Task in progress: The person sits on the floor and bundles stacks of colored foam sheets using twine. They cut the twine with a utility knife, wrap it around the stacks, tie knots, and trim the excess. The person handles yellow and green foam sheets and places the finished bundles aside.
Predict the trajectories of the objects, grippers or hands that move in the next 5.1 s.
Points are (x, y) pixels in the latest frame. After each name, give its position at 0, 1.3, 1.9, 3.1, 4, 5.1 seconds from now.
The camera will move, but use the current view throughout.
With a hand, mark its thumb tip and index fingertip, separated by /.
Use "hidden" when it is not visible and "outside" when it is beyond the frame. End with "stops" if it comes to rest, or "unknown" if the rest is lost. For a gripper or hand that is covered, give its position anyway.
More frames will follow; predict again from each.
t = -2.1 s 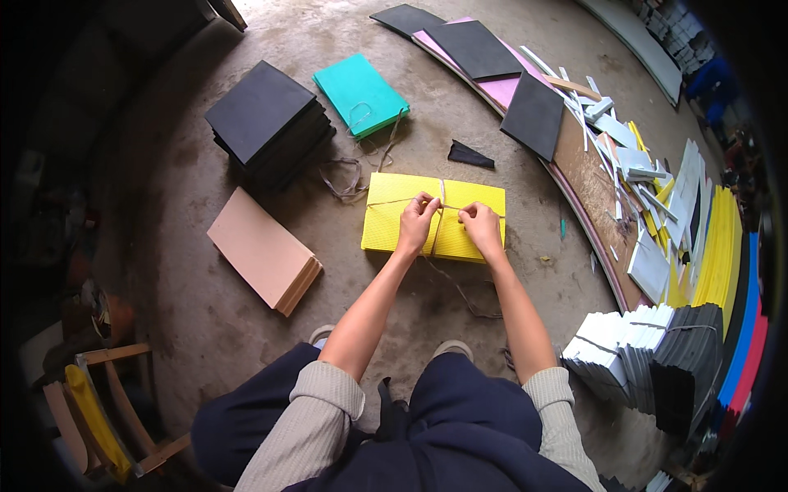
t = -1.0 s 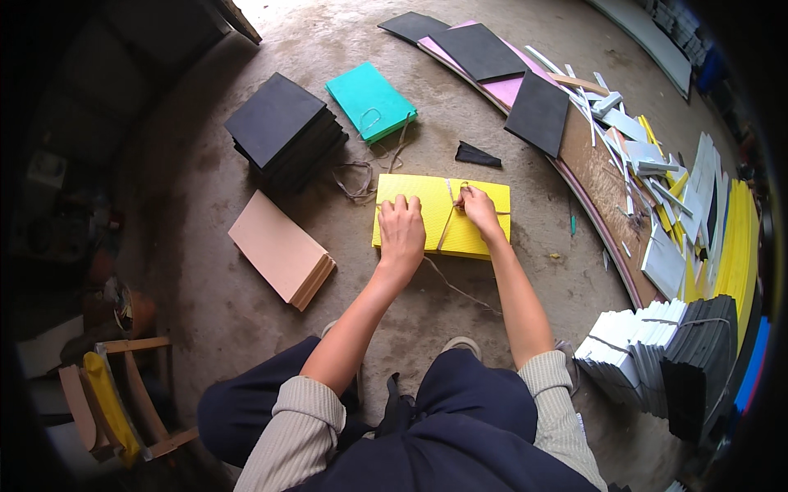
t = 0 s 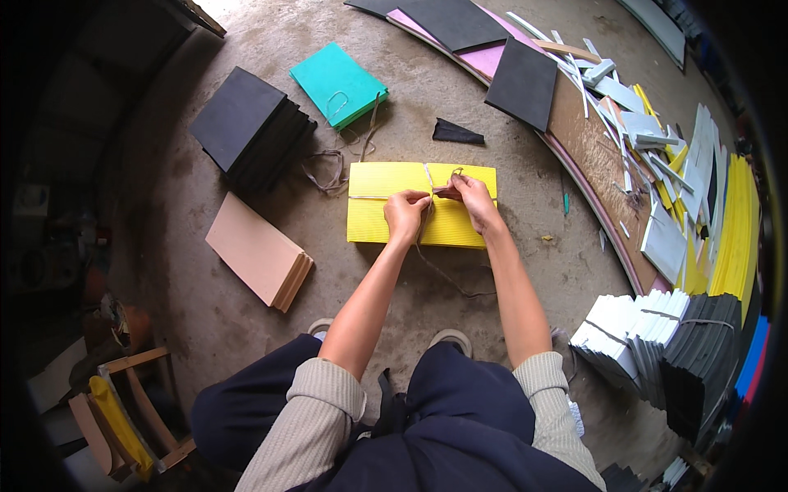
grey-brown twine: (432, 194) (430, 195) (426, 195) (431, 199) (416, 202) (423, 189)
left hand: (430, 197)/(425, 195) (435, 205)/(418, 195) (418, 189)/(417, 179) (437, 201)/(434, 197) (411, 201)/(419, 212) (421, 187)/(417, 187)
right hand: (452, 178)/(445, 187) (432, 198)/(434, 197) (436, 198)/(436, 200) (493, 181)/(503, 187) (426, 200)/(424, 198) (461, 201)/(459, 206)

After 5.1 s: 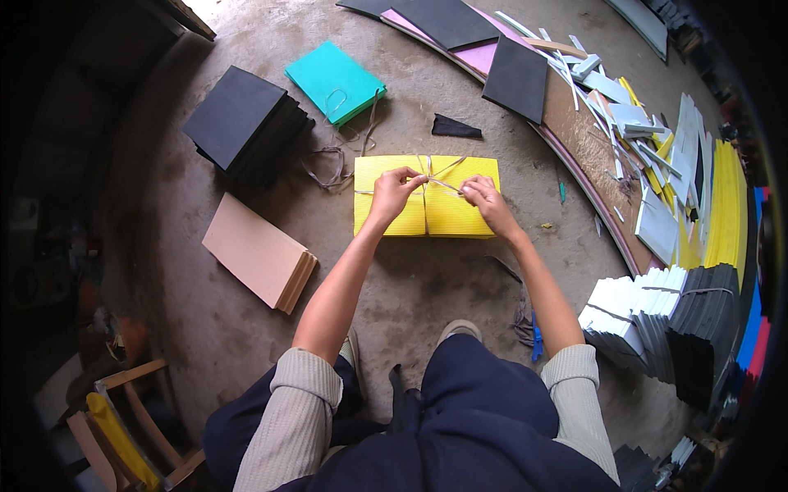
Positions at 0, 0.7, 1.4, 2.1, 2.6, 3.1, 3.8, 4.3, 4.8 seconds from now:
grey-brown twine: (427, 180) (429, 181) (424, 192) (444, 177) (455, 177) (455, 176) (441, 184) stops
left hand: (424, 178)/(420, 179) (432, 175)/(425, 178) (422, 164)/(417, 153) (451, 172)/(445, 170) (461, 177)/(453, 175) (461, 173)/(452, 170) (436, 167)/(437, 162) (431, 168)/(432, 167) (423, 164)/(425, 164)
right hand: (466, 190)/(463, 195) (443, 193)/(450, 169) (465, 224)/(466, 221) (475, 157)/(477, 150) (513, 175)/(511, 165) (457, 210)/(465, 200) (482, 190)/(481, 185) (486, 197)/(486, 193) (490, 211)/(491, 207)

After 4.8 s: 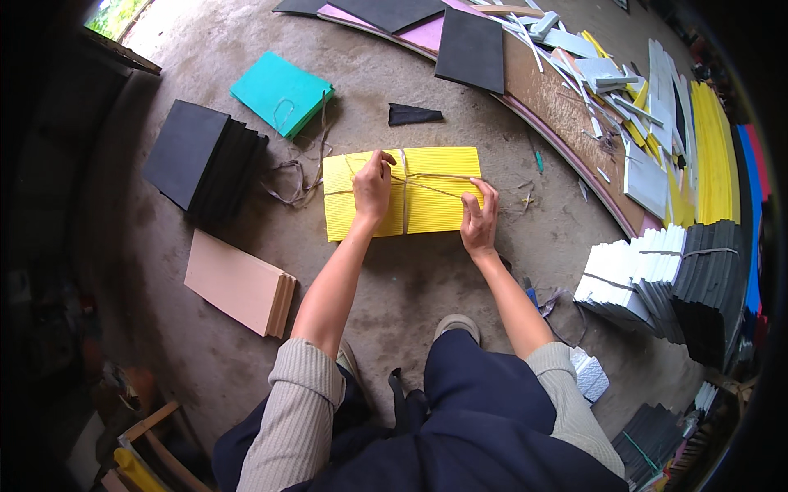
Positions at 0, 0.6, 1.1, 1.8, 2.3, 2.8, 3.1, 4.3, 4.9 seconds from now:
left hand: (384, 161)/(387, 161) (390, 156)/(388, 155) (376, 158)/(375, 158) (387, 154)/(388, 151) (383, 154)/(384, 149) (388, 180)/(388, 186) (406, 200)/(407, 197) (394, 182)/(384, 179) (397, 180)/(388, 180)
right hand: (465, 198)/(464, 194) (426, 164)/(425, 177) (426, 202)/(430, 216) (405, 186)/(406, 198) (406, 201)/(409, 210) (423, 190)/(421, 203) (430, 154)/(428, 168) (400, 179)/(401, 174) (404, 186)/(405, 178)

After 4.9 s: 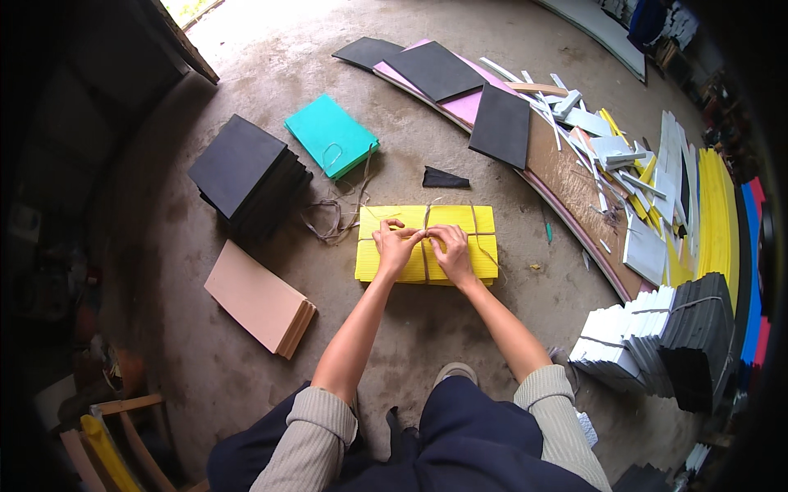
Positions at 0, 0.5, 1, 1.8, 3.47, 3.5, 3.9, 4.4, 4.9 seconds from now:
grey-brown twine: (424, 234) (424, 229) (424, 232) (422, 237) (434, 243) (438, 243) (428, 246) (428, 252) (418, 231)
blue utility knife: (531, 360) (531, 360) (531, 360) (531, 360) (531, 360) (531, 360) (531, 360) (525, 340) (499, 274)
left hand: (424, 234)/(415, 232) (422, 228)/(412, 227) (426, 225)/(416, 228) (410, 219)/(398, 222) (459, 260)/(449, 253) (465, 266)/(457, 258) (465, 301)/(466, 286) (464, 314)/(466, 306) (433, 244)/(412, 235)
right hand: (429, 239)/(431, 232) (451, 237)/(450, 242) (544, 234)/(562, 229) (452, 273)/(446, 270) (516, 276)/(521, 275) (522, 280)/(527, 279) (533, 316)/(541, 311) (528, 357)/(536, 346) (496, 293)/(499, 290)

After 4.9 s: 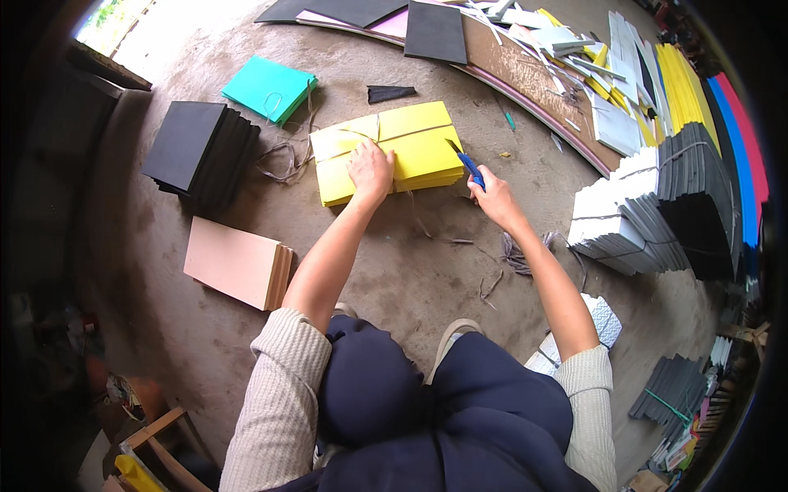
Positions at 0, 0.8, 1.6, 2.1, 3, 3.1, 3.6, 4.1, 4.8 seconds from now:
yellow foam sheet stack: (387, 151) (387, 151) (387, 151) (387, 151) (387, 151) (387, 151) (387, 151) (388, 153) (439, 97)
grey-brown twine: (377, 143) (379, 142) (380, 145) (378, 142) (378, 142) (378, 142) (378, 142) (378, 142) (414, 95)
blue utility knife: (470, 166) (397, 158) (385, 181) (390, 177) (584, 133) (572, 136) (507, 183) stops
left hand: (395, 153)/(372, 150) (359, 146)/(355, 142) (369, 169)/(362, 174) (364, 164)/(359, 171) (538, 10)/(544, 13) (527, 37)/(530, 37) (480, 201)/(488, 178) (339, 170)/(299, 162) (360, 137)/(347, 114)
right hand: (472, 184)/(475, 181) (395, 172)/(404, 180) (389, 194)/(399, 189) (393, 189)/(404, 187) (572, 133)/(572, 140) (563, 134)/(568, 136) (507, 176)/(518, 167) (439, 138)/(456, 129) (521, 135)/(573, 92)

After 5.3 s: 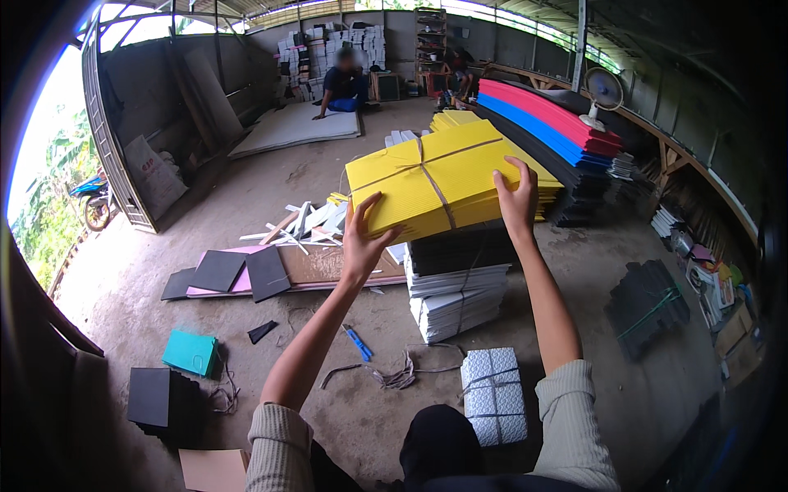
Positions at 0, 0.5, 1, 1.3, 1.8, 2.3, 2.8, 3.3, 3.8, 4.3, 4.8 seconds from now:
yellow foam sheet stack: (433, 181) (475, 192) stops
grey-brown twine: (424, 164) (472, 169) (472, 172) (468, 169) (451, 191) (451, 191) (451, 191) (451, 191) (451, 191) hidden hidden
grey-brown twine: (225, 395) (225, 395) (225, 395) (225, 395) (225, 395) (225, 395) (230, 398) (248, 370) (259, 397) (271, 362) (271, 362)
left hand: (399, 231)/(377, 196) (448, 205)/(430, 182) (439, 208)/(427, 188) (397, 223)/(383, 202) (265, 396)/(264, 392) (252, 425)/(251, 422) (239, 418)/(222, 406) (226, 413)/(225, 417) (260, 405)/(257, 404) (236, 485)/outside (231, 478)/outside
right hand: (495, 172)/(507, 159) (521, 180)/(529, 176) (507, 186)/(517, 181) (459, 194)/(465, 183) (298, 391)/(298, 388) (276, 396)/(271, 393) (251, 407)/(248, 405) (289, 312)/(290, 310) (272, 392)/(270, 389) (239, 434)/(230, 424) (240, 460)/(232, 446)

